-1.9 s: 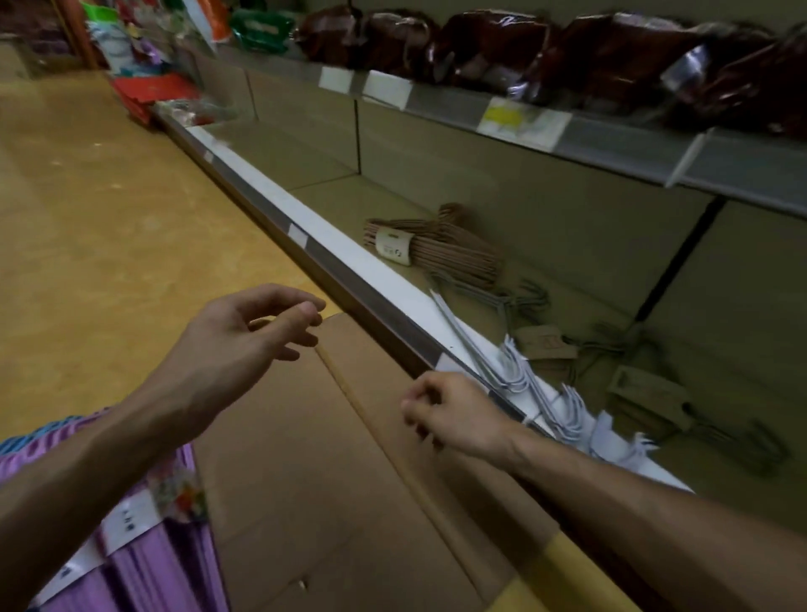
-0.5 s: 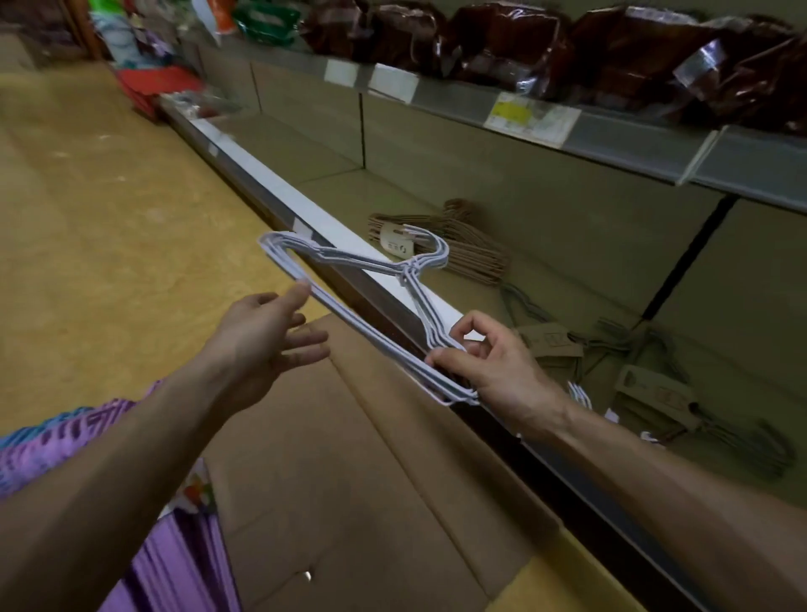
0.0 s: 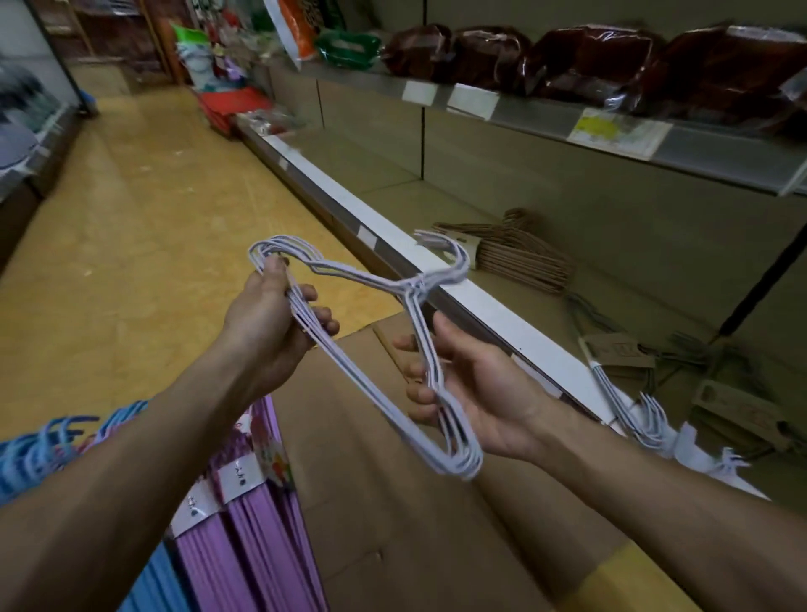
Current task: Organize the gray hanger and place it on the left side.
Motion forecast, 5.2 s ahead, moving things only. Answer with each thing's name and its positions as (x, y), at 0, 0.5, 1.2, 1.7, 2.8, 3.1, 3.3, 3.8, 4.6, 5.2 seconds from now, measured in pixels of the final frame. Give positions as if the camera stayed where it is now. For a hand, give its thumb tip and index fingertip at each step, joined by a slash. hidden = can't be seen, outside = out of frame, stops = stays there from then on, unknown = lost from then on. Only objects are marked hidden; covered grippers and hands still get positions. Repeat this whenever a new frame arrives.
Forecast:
gray hanger bundle without label: (378, 331) (346, 378) (335, 421) (324, 450) (293, 477) stops
gray hanger bundle with white label: (618, 353) (618, 353) (618, 353) (618, 353) (618, 353) (618, 353) (618, 353) (618, 353) (573, 315) (363, 328)
left hand: (274, 256)/(300, 264) (313, 268)/(292, 232) (352, 295)/(361, 280) (293, 357)/(291, 358) (320, 331)/(331, 335) (414, 298)/(432, 301) (481, 287)/(498, 289) (548, 287)/(563, 287) (474, 284)/(466, 279) (238, 194)/(283, 215)
right hand: (426, 319)/(400, 350) (347, 354)/(351, 366) (324, 447)/(316, 423) (319, 478)/(316, 462) (370, 453)/(368, 443) (458, 411)/(453, 410) (538, 382)/(536, 389) (643, 391)/(646, 400) (624, 329)/(612, 338) (409, 330)/(393, 361)

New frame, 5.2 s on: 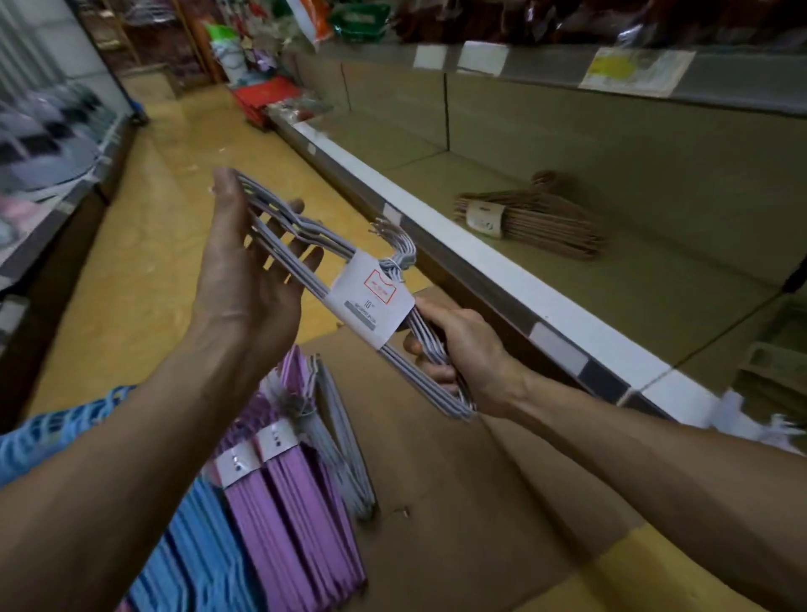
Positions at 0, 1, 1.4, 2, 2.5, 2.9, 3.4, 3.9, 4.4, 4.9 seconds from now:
gray hanger bundle with white label: (371, 298) (380, 324) (373, 392) (344, 424) (346, 434) stops
gray hanger bundle with white label: (775, 372) (775, 372) (775, 372) (775, 372) (775, 372) (775, 372) (778, 379) (800, 373) (638, 309) (508, 317)
left hand: (236, 174)/(285, 193) (271, 279)/(270, 277) (256, 344)/(259, 337) (288, 358)/(292, 349) (307, 303)/(322, 301) (430, 270)/(447, 268) (652, 248)/(677, 247) (594, 271)/(609, 271) (538, 242)/(532, 253) (427, 223)/(466, 228)
right hand: (415, 298)/(401, 328) (397, 366)/(379, 361) (364, 414)/(356, 399) (338, 440)/(339, 432) (381, 411)/(382, 411) (572, 366)/(558, 369) (806, 413)/(795, 434) (806, 401)/(778, 391) (670, 375)/(655, 357) (543, 359)/(541, 355)

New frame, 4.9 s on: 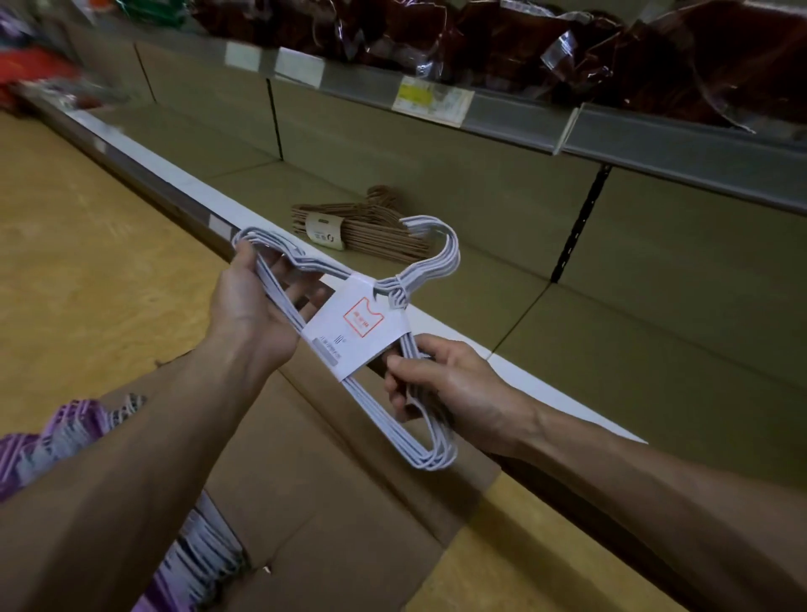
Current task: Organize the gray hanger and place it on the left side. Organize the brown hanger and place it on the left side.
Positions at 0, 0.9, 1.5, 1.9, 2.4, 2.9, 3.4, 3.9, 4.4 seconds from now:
gray hanger bundle with white label: (356, 328) (333, 383) (227, 436) (192, 456) (183, 471) (203, 474) stops
left hand: (253, 237)/(299, 240) (319, 252)/(316, 264) (195, 335)/(195, 336) (145, 373)/(130, 367) (133, 396)/(119, 387) (191, 303)/(199, 291) (303, 249)/(307, 236) (299, 263)/(309, 252) (295, 277)/(308, 268)
right hand: (388, 366)/(387, 362) (339, 421)/(325, 414) (230, 478)/(221, 453) (194, 495)/(186, 471) (180, 513)/(180, 492) (291, 355)/(286, 350) (395, 258)/(419, 220) (400, 263)/(410, 238) (408, 266)/(409, 250)

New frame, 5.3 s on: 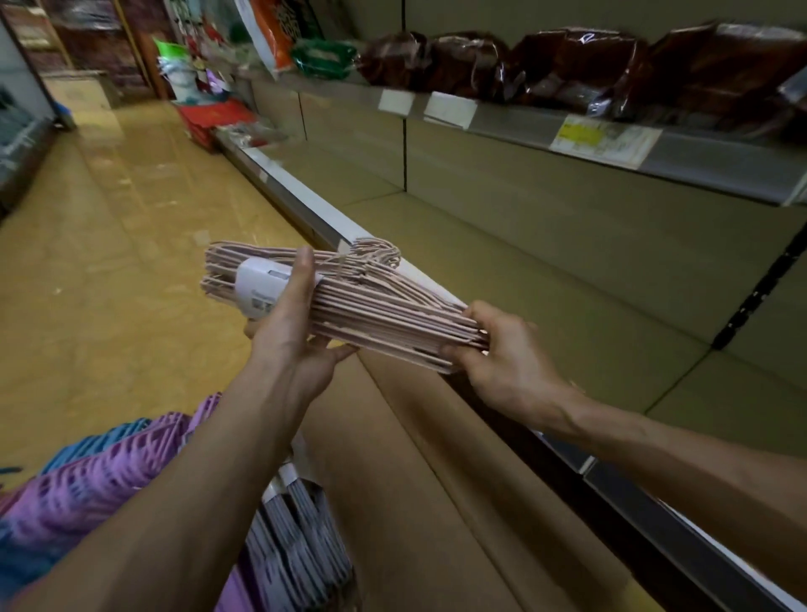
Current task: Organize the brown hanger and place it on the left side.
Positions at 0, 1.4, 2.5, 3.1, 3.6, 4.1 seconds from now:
pinkish-brown hanger bundle: (353, 303) (373, 344) (393, 411) (352, 439) (330, 456) (330, 459)
left hand: (320, 248)/(301, 288) (361, 267)/(342, 249) (260, 319)/(268, 308) (208, 367)/(219, 348) (178, 389)/(191, 371) (163, 371)/(182, 357)
right hand: (446, 345)/(451, 341) (374, 374)/(348, 366) (377, 416)/(396, 408) (318, 437)/(375, 409) (336, 451)/(342, 415) (334, 460)/(337, 431)

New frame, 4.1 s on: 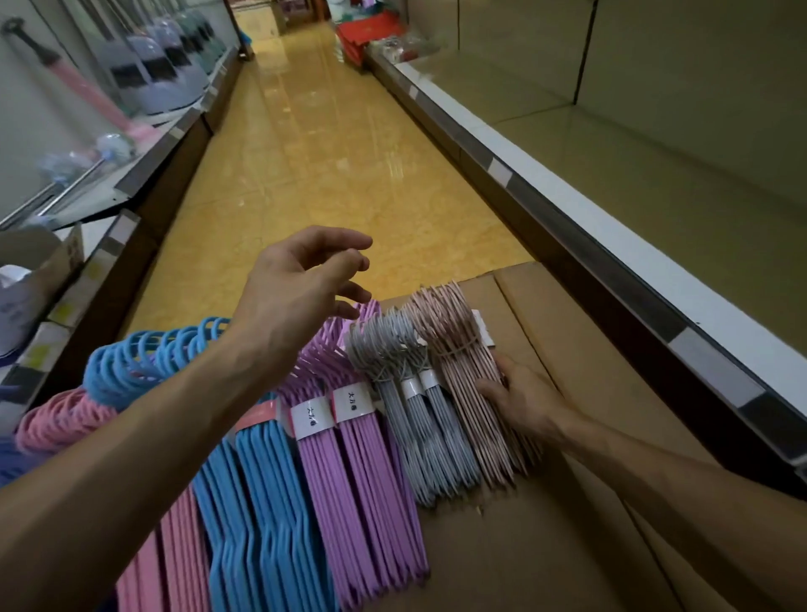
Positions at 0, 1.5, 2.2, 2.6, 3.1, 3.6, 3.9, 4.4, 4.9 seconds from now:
pinkish-brown hanger bundle: (469, 376) (472, 372) (472, 372) (484, 371) (490, 360) (524, 312) (499, 282) (436, 279) (363, 257)
left hand: (354, 256)/(369, 246) (201, 303)/(222, 298) (445, 311)/(449, 291) (465, 298)/(472, 281) (493, 296)/(504, 268) (421, 262)/(433, 249) (413, 228)/(372, 222) (407, 255)/(385, 251) (301, 196)/(302, 223)
right hand: (475, 377)/(478, 352) (359, 414)/(368, 418) (493, 381)/(514, 350) (442, 384)/(500, 337) (481, 386)/(519, 344) (547, 332)/(549, 302) (530, 316)/(522, 279) (470, 321)/(455, 283) (420, 297)/(402, 266)

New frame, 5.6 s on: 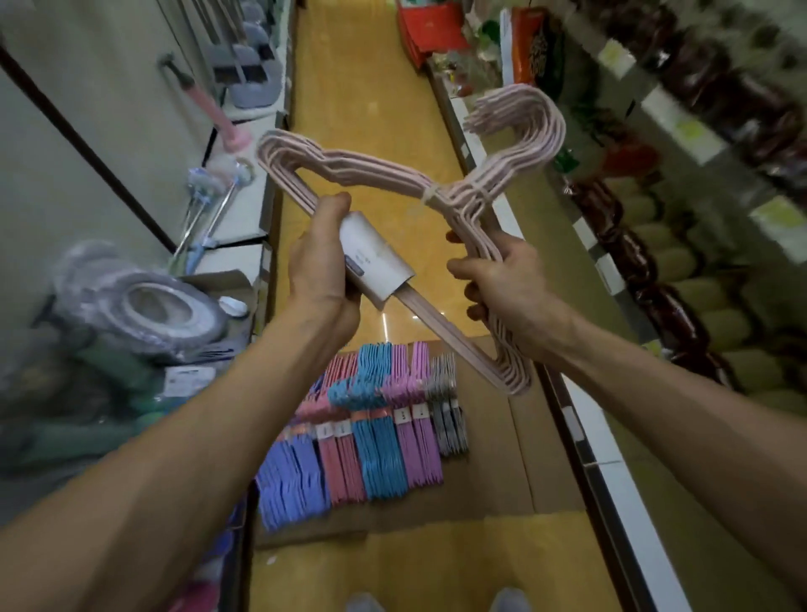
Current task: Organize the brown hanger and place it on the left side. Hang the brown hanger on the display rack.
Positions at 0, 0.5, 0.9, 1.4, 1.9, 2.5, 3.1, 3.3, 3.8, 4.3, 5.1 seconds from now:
pinkish-brown hanger bundle: (414, 240) outside hidden hidden hidden hidden hidden hidden hidden hidden hidden

